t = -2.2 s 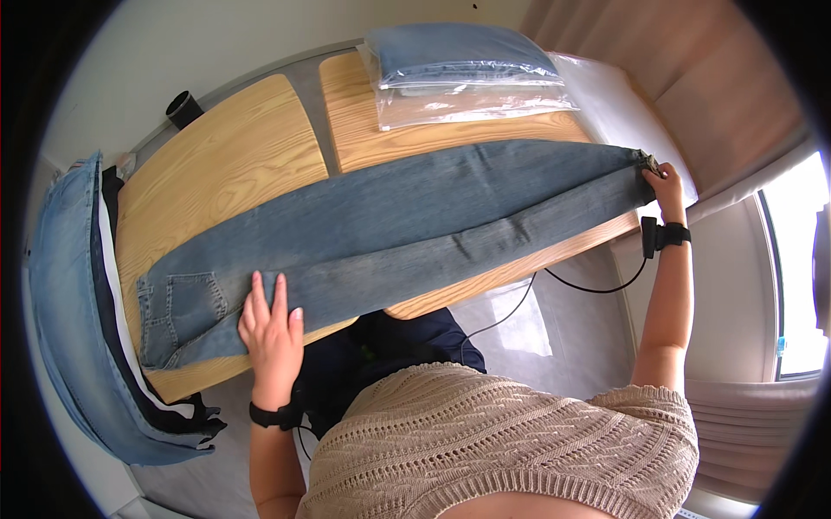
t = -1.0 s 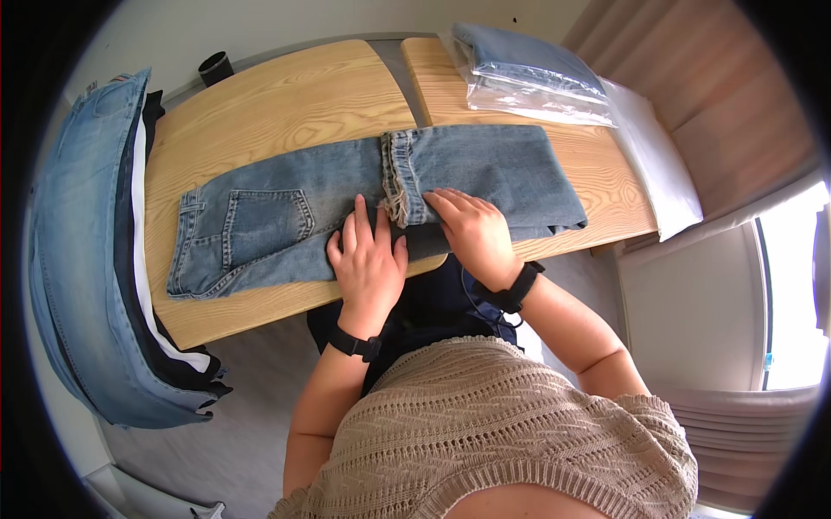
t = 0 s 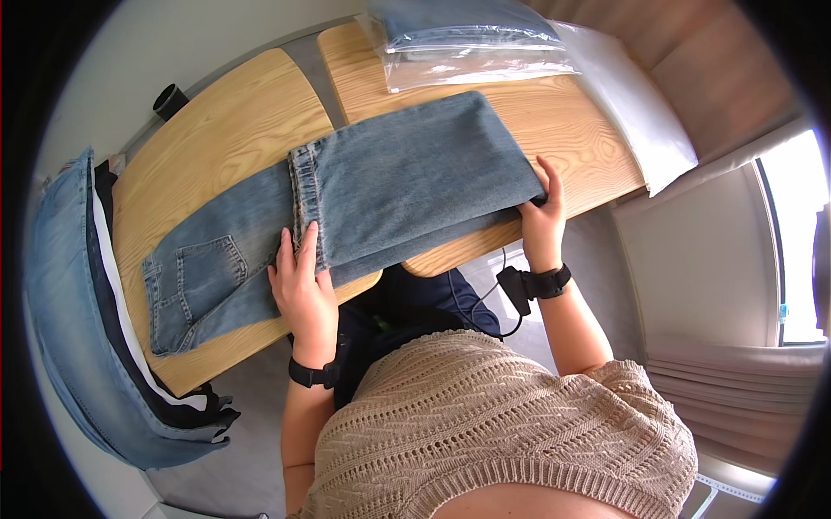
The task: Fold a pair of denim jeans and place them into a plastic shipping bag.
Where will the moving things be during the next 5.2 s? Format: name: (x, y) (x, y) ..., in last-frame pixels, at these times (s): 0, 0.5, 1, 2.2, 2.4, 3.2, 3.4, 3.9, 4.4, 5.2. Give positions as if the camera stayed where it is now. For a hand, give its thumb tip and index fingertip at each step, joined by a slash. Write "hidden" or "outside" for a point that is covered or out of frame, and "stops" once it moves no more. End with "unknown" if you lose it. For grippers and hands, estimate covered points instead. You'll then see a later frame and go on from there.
faded blue denim jeans: (340, 210) (332, 211) (346, 207) (312, 220) (317, 221) (310, 221) (304, 226) (292, 237) (301, 232) (294, 238)
left hand: (314, 268)/(310, 226) (313, 270)/(311, 227) (321, 268)/(322, 228) (330, 274)/(324, 228) (330, 274)/(333, 228) (333, 278)/(332, 233) (215, 324)/(189, 315) (166, 332)/(178, 340) (172, 325)/(167, 326) (188, 361)/(177, 339)
right hand: (520, 197)/(536, 158) (540, 201)/(528, 167) (543, 201)/(544, 167) (526, 208)/(510, 167) (549, 208)/(529, 165) (397, 269)/(369, 217) (358, 280)/(334, 235) (361, 275)/(331, 236) (363, 274)/(336, 235) (368, 273)/(336, 235)

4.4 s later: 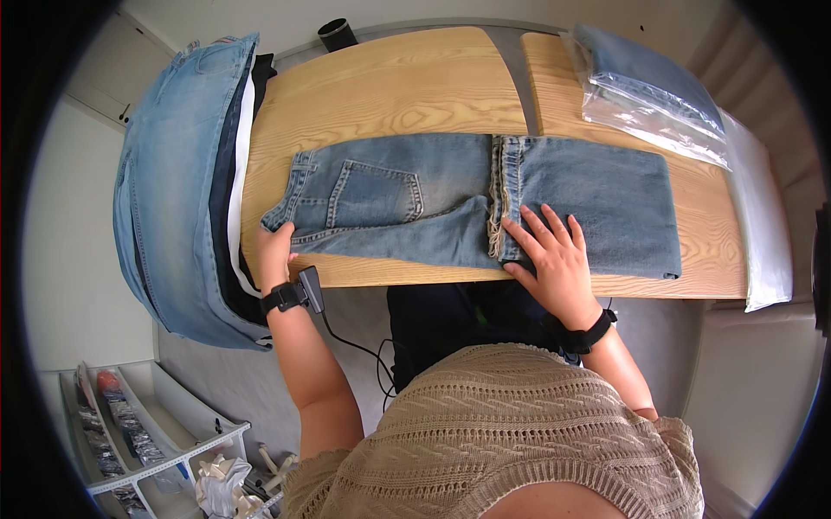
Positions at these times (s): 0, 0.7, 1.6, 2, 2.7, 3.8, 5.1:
faded blue denim jeans: (470, 201) (465, 203) (468, 203) (477, 198) (613, 174) (575, 204) (579, 204)
left hand: (290, 223)/(281, 221) (291, 261)/(292, 237) (288, 228)/(281, 254) (287, 204)/(288, 219) (676, 189)/(654, 141) (491, 251)/(516, 214) (481, 259)/(519, 237)
right hand: (514, 263)/(510, 219) (517, 265)/(509, 219) (516, 264)/(509, 219) (508, 265)/(505, 221) (504, 265)/(510, 228) (657, 247)/(657, 213) (687, 253)/(680, 225)

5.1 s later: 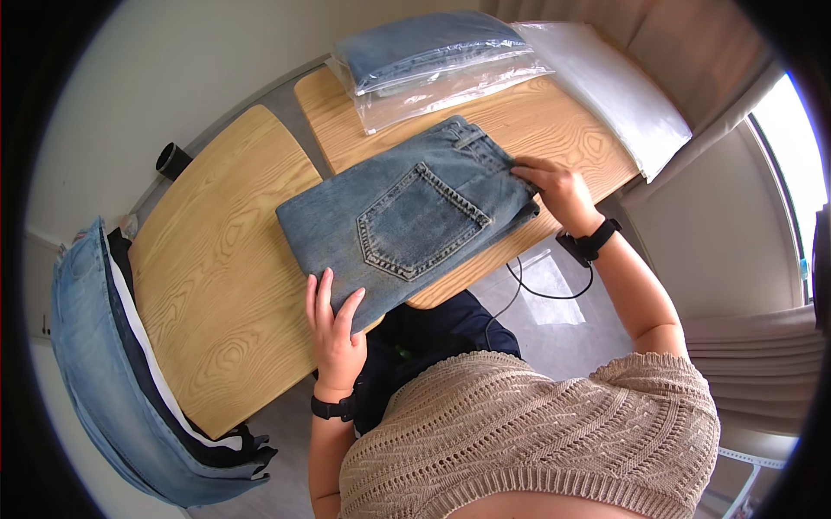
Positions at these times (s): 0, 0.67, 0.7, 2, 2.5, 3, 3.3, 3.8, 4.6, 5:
faded blue denim jeans: (405, 218) (386, 212) (381, 212) (379, 221) (379, 221) (379, 221) (379, 221) (379, 221) (393, 210) (444, 205)
clear plastic zip bag: (613, 91) (613, 91) (613, 91) (604, 86) (604, 85) (578, 70) (475, 172) (356, 260) (249, 272) (252, 289)
left hand: (345, 325)/(357, 292) (344, 304)/(325, 279) (341, 305)/(323, 281) unknown
right hand: (542, 185)/(516, 166) (484, 183)/(490, 170) (481, 184)/(487, 170) (614, 131)/(619, 129) (615, 114)/(616, 124) (615, 58)/(603, 69) (424, 127)/(415, 159) (305, 358)/(295, 341) (481, 186)/(498, 189) (544, 189)/(525, 185)

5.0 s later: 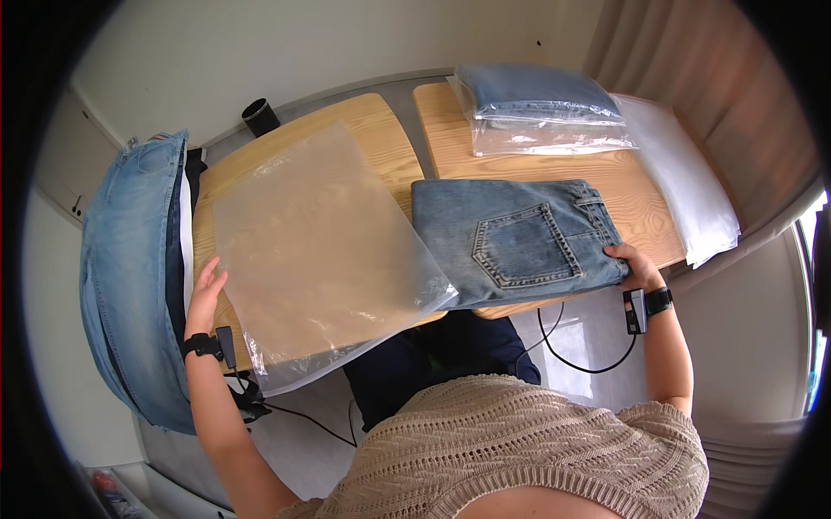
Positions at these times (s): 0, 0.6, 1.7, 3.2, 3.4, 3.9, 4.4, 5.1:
faded blue denim jeans: (515, 240) (545, 243) (348, 296) (376, 266) (379, 264) (430, 232) (541, 186) (576, 190)
clear plastic zip bag: (318, 253) (304, 250) (304, 250) (304, 250) (304, 250) (296, 268) (325, 235) (336, 231)
left hand: (221, 273)/(216, 258) (454, 257)/(448, 254) (262, 361)/(262, 354) (440, 317)/(442, 292) (447, 320)/(451, 295) (297, 382)/(294, 359) (298, 348)/(292, 329) (352, 341)/(344, 328)
right hand: (607, 248)/(592, 241) (637, 259)/(623, 255) (418, 286)/(411, 259) (431, 260)/(413, 269) (418, 272)/(409, 271) (477, 258)/(462, 247) (606, 243)/(584, 222) (633, 243)/(612, 229)

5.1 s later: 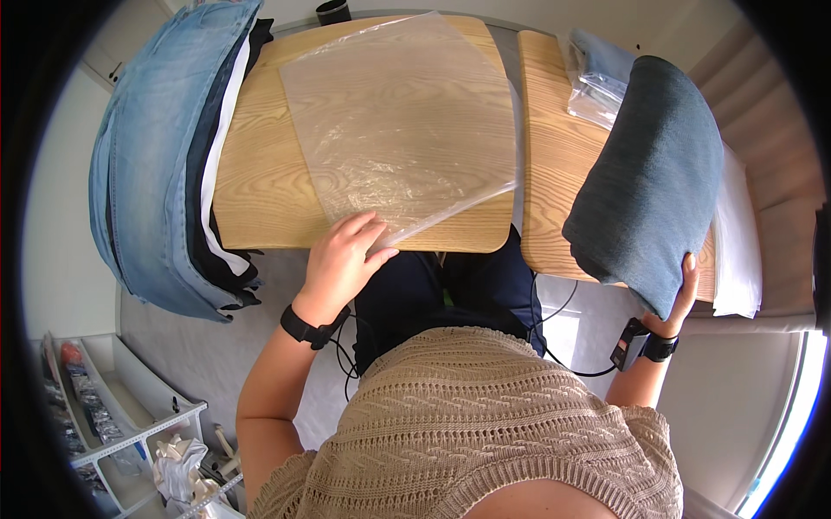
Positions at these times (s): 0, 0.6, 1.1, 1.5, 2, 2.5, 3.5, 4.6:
faded blue denim jeans: (649, 188) (640, 187) (639, 188) (637, 191) (636, 194) (637, 192) (471, 214) (400, 133)
clear plastic zip bag: (403, 130) (401, 128) (403, 127) (402, 125) (406, 123) (403, 109) (397, 75) (400, 109)
left hand: (386, 248)/(382, 230) (393, 241)/(392, 224) (410, 237)/(403, 217) (412, 232)/(411, 215) (408, 227)/(434, 209) (329, 183)/(346, 138) (364, 150)/(408, 99) (393, 213)/(453, 164)
right hand: (691, 259)/(674, 238) (683, 261)/(666, 238) (683, 259)/(665, 239) (680, 259)/(661, 236) (679, 259)/(661, 237) (680, 260)/(663, 237) (514, 259)/(515, 209) (462, 96)/(472, 87)

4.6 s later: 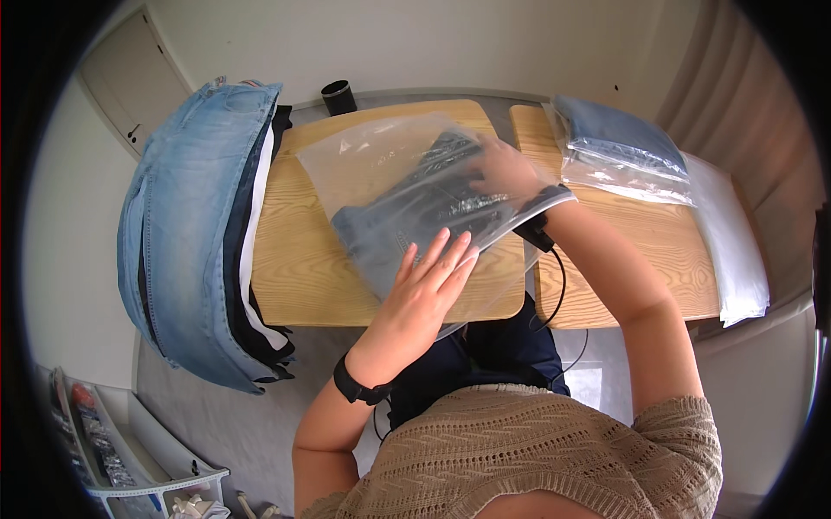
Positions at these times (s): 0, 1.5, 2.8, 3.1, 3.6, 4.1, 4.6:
faded blue denim jeans: (422, 221) (387, 166) (386, 177) (396, 215) (404, 228) (409, 242) (392, 129)
clear plastic zip bag: (422, 201) (411, 223) (417, 252) (420, 294) (401, 197) (372, 126) (378, 44)
left hand: (428, 291)/(473, 248) (389, 364)/(385, 324) (320, 348)/(318, 368) (299, 393)/(301, 412) (182, 241)/(188, 265) unknown
right hand: (471, 183)/(478, 174) (407, 170)/(403, 172) (554, 277)/(562, 288) (603, 291)/(609, 303) (626, 102)/(626, 123) unknown

